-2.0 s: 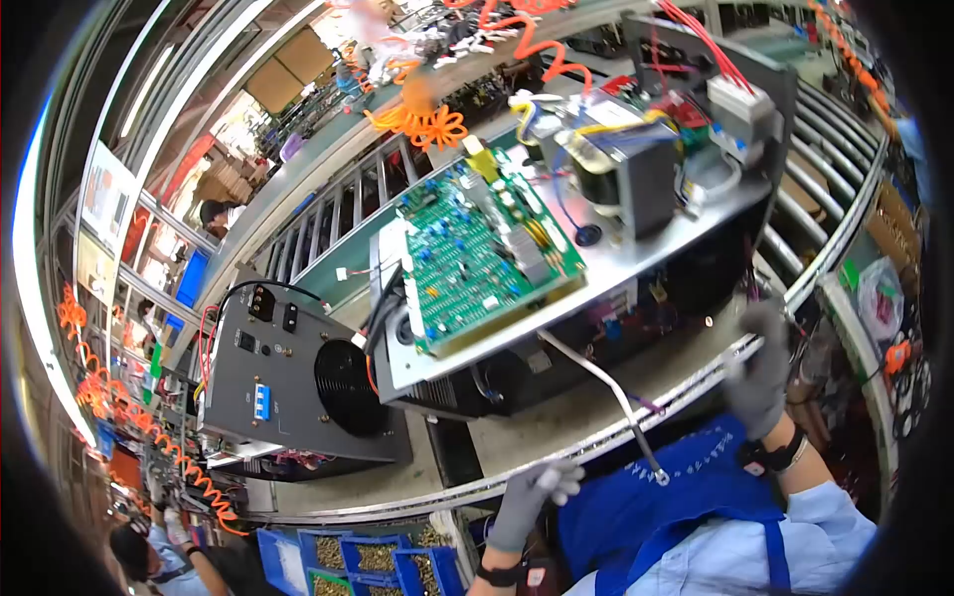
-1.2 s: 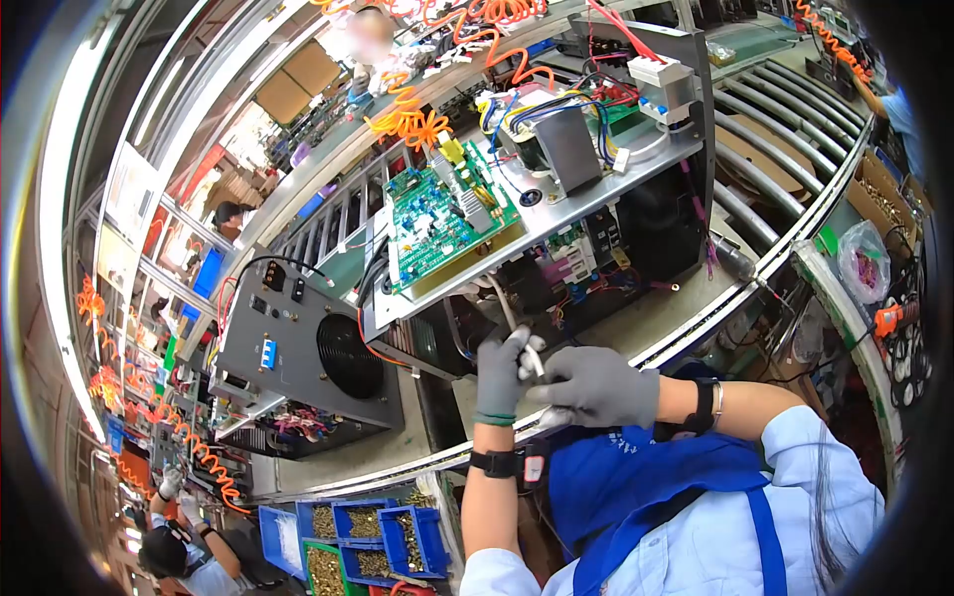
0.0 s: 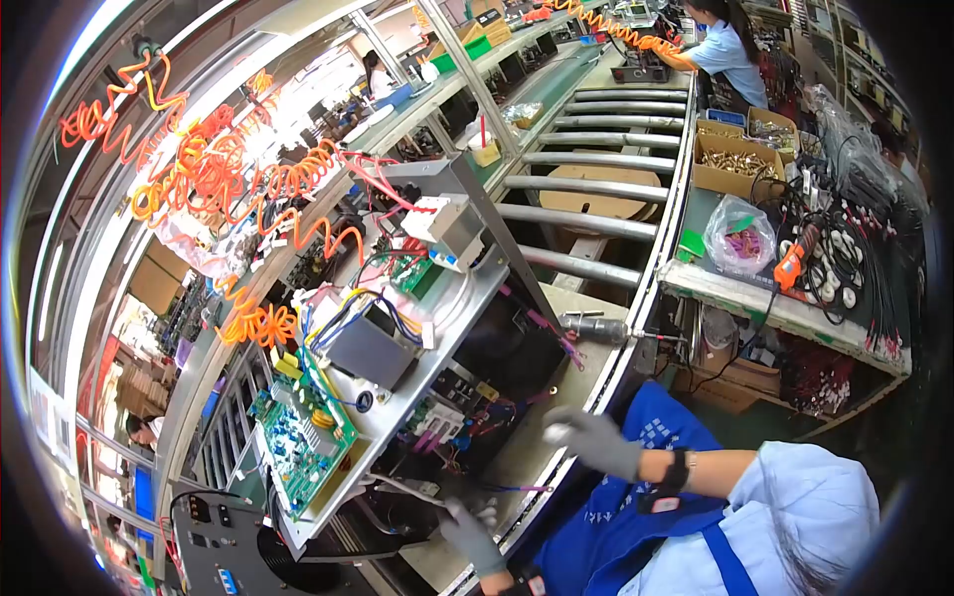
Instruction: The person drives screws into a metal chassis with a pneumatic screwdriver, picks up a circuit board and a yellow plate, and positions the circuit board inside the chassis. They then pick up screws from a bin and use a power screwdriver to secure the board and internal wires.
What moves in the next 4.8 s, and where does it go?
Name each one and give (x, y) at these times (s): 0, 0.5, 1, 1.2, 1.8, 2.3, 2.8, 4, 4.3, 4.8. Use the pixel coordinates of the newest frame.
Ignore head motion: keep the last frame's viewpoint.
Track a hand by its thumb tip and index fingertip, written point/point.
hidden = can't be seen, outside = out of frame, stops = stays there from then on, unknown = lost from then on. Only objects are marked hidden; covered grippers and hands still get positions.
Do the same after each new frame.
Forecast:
left hand: (452, 499)/(453, 494) (513, 519)/(522, 525) (561, 489)/(560, 483) (570, 483)/(567, 477) (573, 482)/(570, 471) (503, 568)/(495, 557) outside outside unknown
right hand: (549, 437)/(548, 421) (545, 374)/(558, 368) (741, 243)/(749, 237) (737, 249)/(738, 238) (688, 277)/(688, 273) (535, 460)/(526, 457) (515, 501)/(499, 499) (489, 573)/(483, 575) (489, 573)/(483, 574) (500, 564)/(493, 564)

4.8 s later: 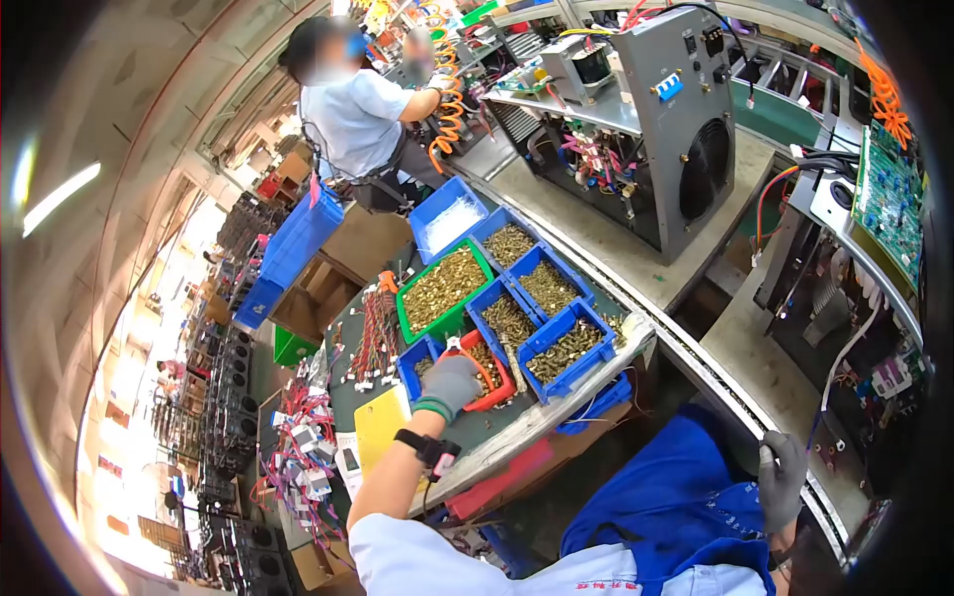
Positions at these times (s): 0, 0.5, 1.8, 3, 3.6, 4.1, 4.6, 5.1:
left hand: (473, 382)/(471, 373) (491, 373)/(478, 371) (555, 363)/(560, 350) (523, 281)/(505, 270) (517, 261)/(516, 247) (593, 262)/(596, 257) (789, 407)/(783, 400) (785, 389)/(788, 376)
right hand: (768, 453)/(769, 445) (770, 456)/(772, 448) (707, 429)/(688, 434) (791, 453)/(781, 454) (847, 472)/(850, 469) (849, 488)/(862, 485) unknown

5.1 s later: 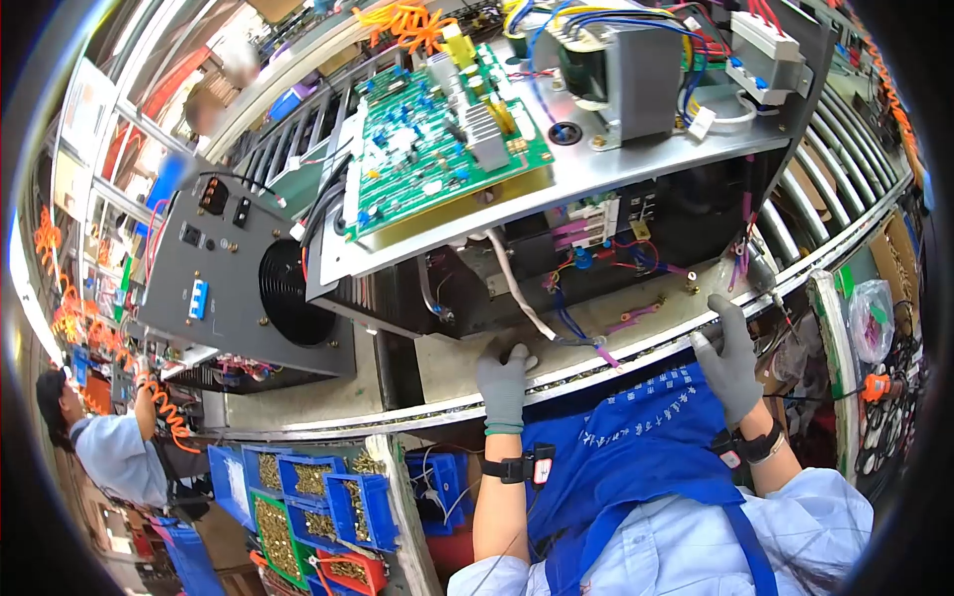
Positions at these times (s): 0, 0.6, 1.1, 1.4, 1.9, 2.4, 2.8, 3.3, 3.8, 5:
pneumatic screwdriver: (759, 268) (759, 268) (759, 268) (759, 268) (759, 268) (759, 268) (752, 247) (825, 232) (835, 351) (801, 357)
left hand: (521, 347)/(514, 334) (501, 353)/(499, 346) (329, 511)/(328, 494) (278, 554)/(276, 550) (270, 493)/(259, 482) (545, 346)/(525, 336) (548, 337)/(529, 333) (531, 339)/(523, 336) (534, 340)/(526, 336) (675, 315)/(679, 303)
right hand: (702, 340)/(715, 298) (666, 342)/(674, 295) (663, 344)/(662, 303) (654, 328)/(653, 286) (720, 293)/(718, 279) (749, 304)/(774, 258) (742, 266)/(754, 228) (836, 201)/(821, 191) (871, 339)/(866, 269) (812, 385)/(772, 371)

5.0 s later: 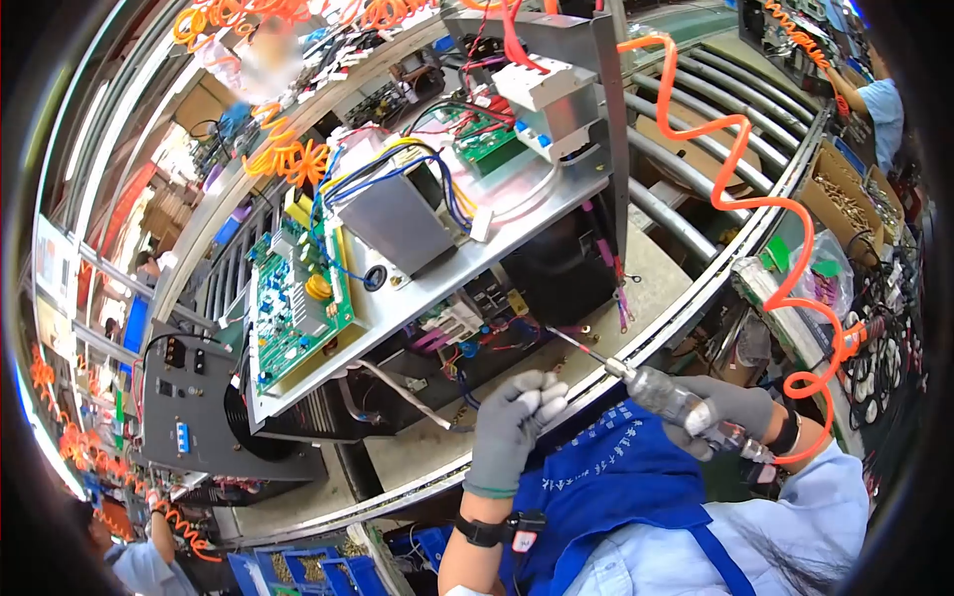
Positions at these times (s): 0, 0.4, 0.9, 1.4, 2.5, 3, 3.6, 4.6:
pneumatic screwdriver: (674, 404) (688, 422) (719, 400) (778, 379) (720, 412) (720, 408) (723, 388) (709, 403)
red wires with purple sleeves and ring terminals: (622, 298) (622, 298) (622, 298) (611, 297) (583, 329) (586, 330) (587, 303) (582, 295)
brass screw: hidden (551, 362) (594, 334) (674, 259) (598, 332) (593, 326) (595, 279) (569, 290)
left hand: (536, 390)/(545, 374) (531, 347)/(556, 353) (587, 321)/(604, 326) (612, 267)/(611, 275) (584, 298)/(595, 288) (584, 301)/(595, 289) (602, 336)/(597, 305) (532, 307)/(534, 304)
right hand: (696, 428)/(657, 417) (701, 466)/(663, 436) (738, 435)/(688, 424) (795, 408)/(742, 393) (733, 454)/(689, 426) (736, 446)/(685, 423) (747, 417)/(685, 403) (737, 426)/(676, 407)

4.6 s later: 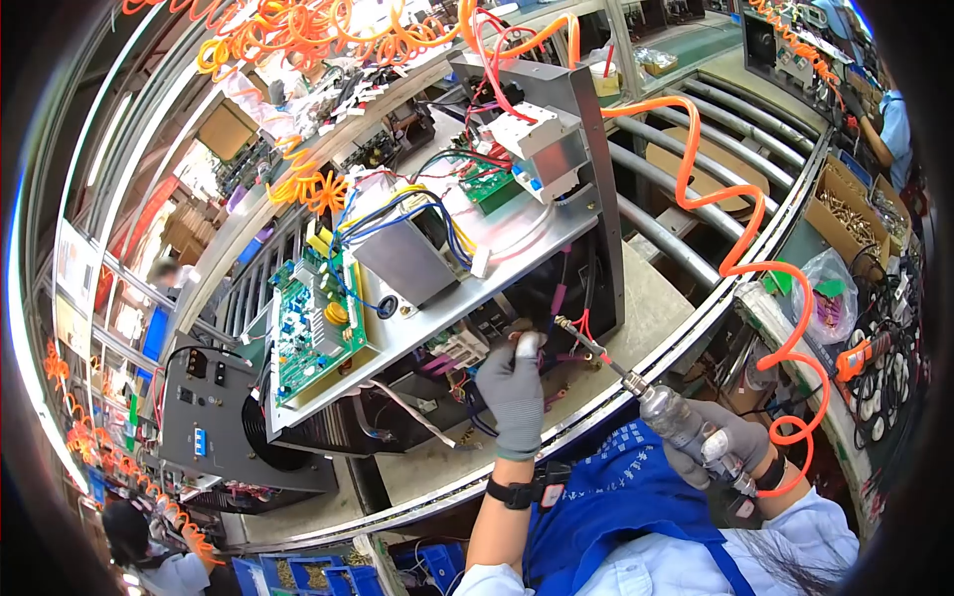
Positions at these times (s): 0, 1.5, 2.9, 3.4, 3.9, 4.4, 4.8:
pneumatic screwdriver: (683, 426) (614, 427) (570, 451) (619, 464) (624, 470) (663, 465) (671, 456)
red wires with purple sleeves and ring terminals: (578, 325) (556, 318) (544, 294) (526, 313) stops
brass screw: hidden hidden hidden hidden (487, 448) (542, 402) (556, 404)
left hand: (530, 335)/(533, 333) (539, 316)/(544, 311) (514, 307)/(535, 297) (469, 450)/(456, 452) (475, 452)/(477, 437) (523, 386)/(548, 395) (540, 391)/(556, 392)
right hand: (717, 449)/(663, 431) (624, 437)/(605, 447) (553, 442)/(549, 443) (640, 466)/(608, 466) (643, 485)/(607, 476) (692, 477)/(640, 473) (698, 466)/(650, 465)

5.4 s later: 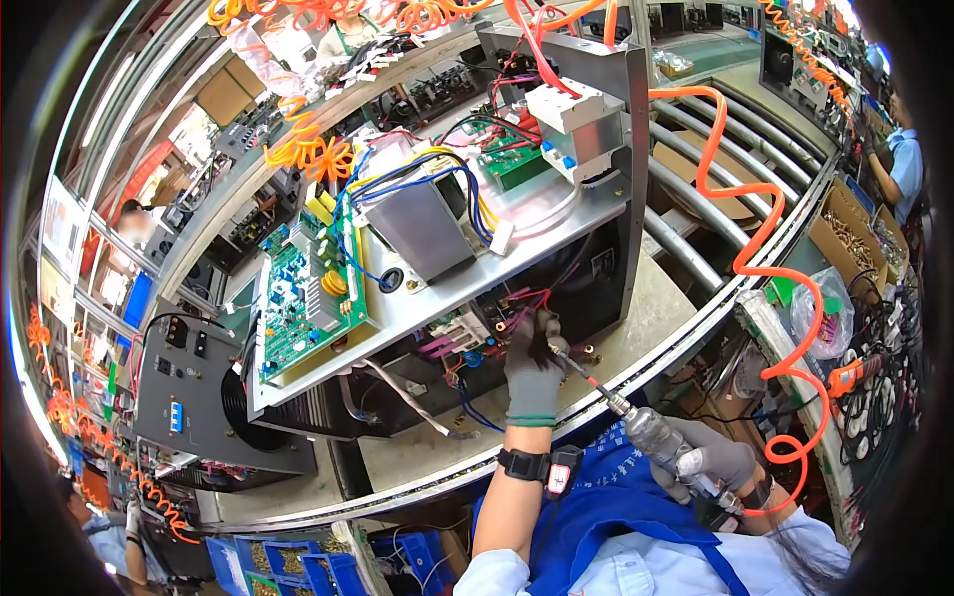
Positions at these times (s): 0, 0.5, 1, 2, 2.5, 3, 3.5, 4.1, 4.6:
pneumatic screwdriver: (662, 443) (646, 437) (644, 439) (654, 438) (643, 435) (643, 428) (659, 417) (665, 407) (656, 406)
brass screw: (553, 347) (540, 347) (539, 346) (548, 341) (538, 350) (541, 333) (542, 315) (542, 308) hidden
left hand: (520, 320)/(532, 309) (515, 330)/(522, 317) (525, 335)/(522, 321) (531, 333)/(523, 325) (515, 341)/(529, 335) (512, 320)/(527, 322) (514, 321)/(517, 312) (518, 314)/(523, 302) (529, 318)/(537, 307)
right hand: (687, 467)/(644, 446) (654, 469)/(625, 432) (657, 473)/(625, 439) (664, 468)/(628, 434) (651, 463)/(618, 429) (657, 454)/(617, 419) (677, 444)/(631, 413) (681, 428)/(636, 410) (678, 419)/(628, 413)

